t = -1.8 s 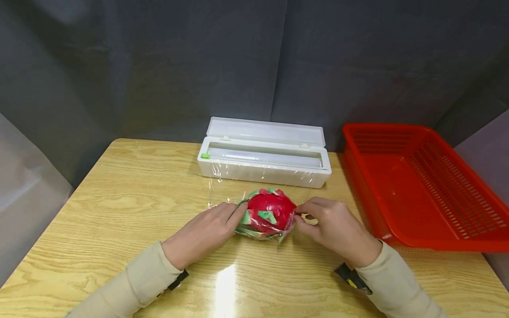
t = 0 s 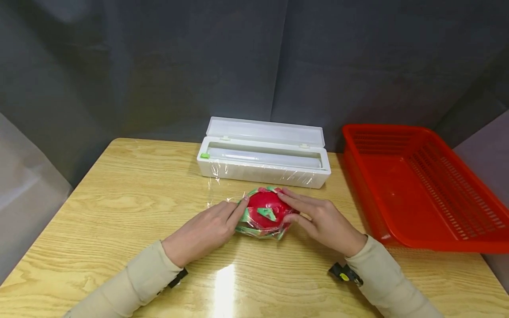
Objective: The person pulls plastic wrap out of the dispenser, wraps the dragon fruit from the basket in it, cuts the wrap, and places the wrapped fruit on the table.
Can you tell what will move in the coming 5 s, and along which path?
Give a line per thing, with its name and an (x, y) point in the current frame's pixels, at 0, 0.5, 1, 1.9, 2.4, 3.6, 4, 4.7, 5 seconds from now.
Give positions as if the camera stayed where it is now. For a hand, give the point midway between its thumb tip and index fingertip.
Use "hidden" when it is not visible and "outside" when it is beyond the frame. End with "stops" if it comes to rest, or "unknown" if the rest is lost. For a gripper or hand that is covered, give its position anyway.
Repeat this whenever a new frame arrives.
left hand: (247, 207) (248, 207) (253, 213) (258, 218) (258, 214) (257, 208) (258, 207) stops

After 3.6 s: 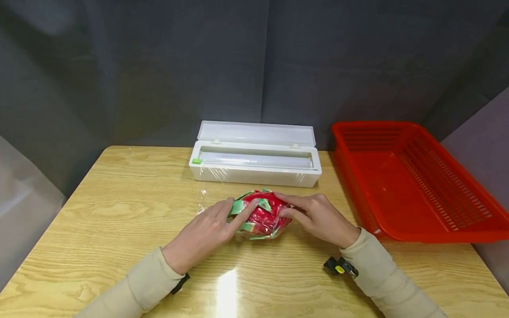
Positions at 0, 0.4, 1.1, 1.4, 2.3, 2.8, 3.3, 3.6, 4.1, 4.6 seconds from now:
red and green dragon fruit: (262, 214) (261, 215) (262, 216) (262, 217) (262, 218) (262, 219) (261, 220) (260, 221) stops

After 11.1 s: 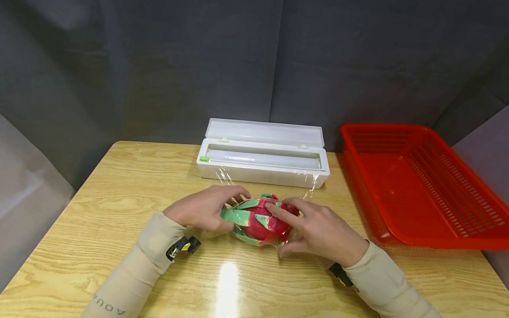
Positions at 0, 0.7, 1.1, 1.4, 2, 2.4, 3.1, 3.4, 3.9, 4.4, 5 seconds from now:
red and green dragon fruit: (261, 220) (260, 216) (262, 215) (263, 214) (264, 212) (264, 211) stops
left hand: (250, 212) (249, 209) (251, 208) (251, 207) (255, 203) (259, 208) (263, 209) (262, 207) stops
right hand: (279, 230) (279, 225) (280, 223) (280, 221) (282, 218) (284, 214) (285, 212) (284, 209) (285, 204) stops

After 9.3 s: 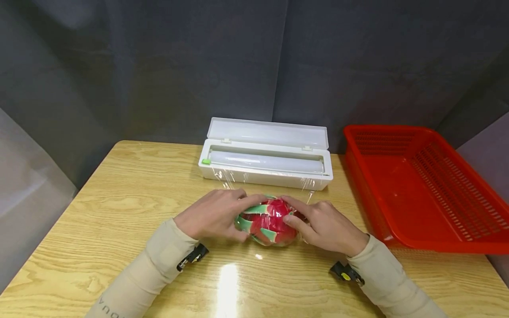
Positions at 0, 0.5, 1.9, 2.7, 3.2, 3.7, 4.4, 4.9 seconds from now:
red and green dragon fruit: (269, 222) (269, 224) (269, 230) (269, 233) stops
left hand: (265, 215) (264, 218) (264, 225) (265, 228) stops

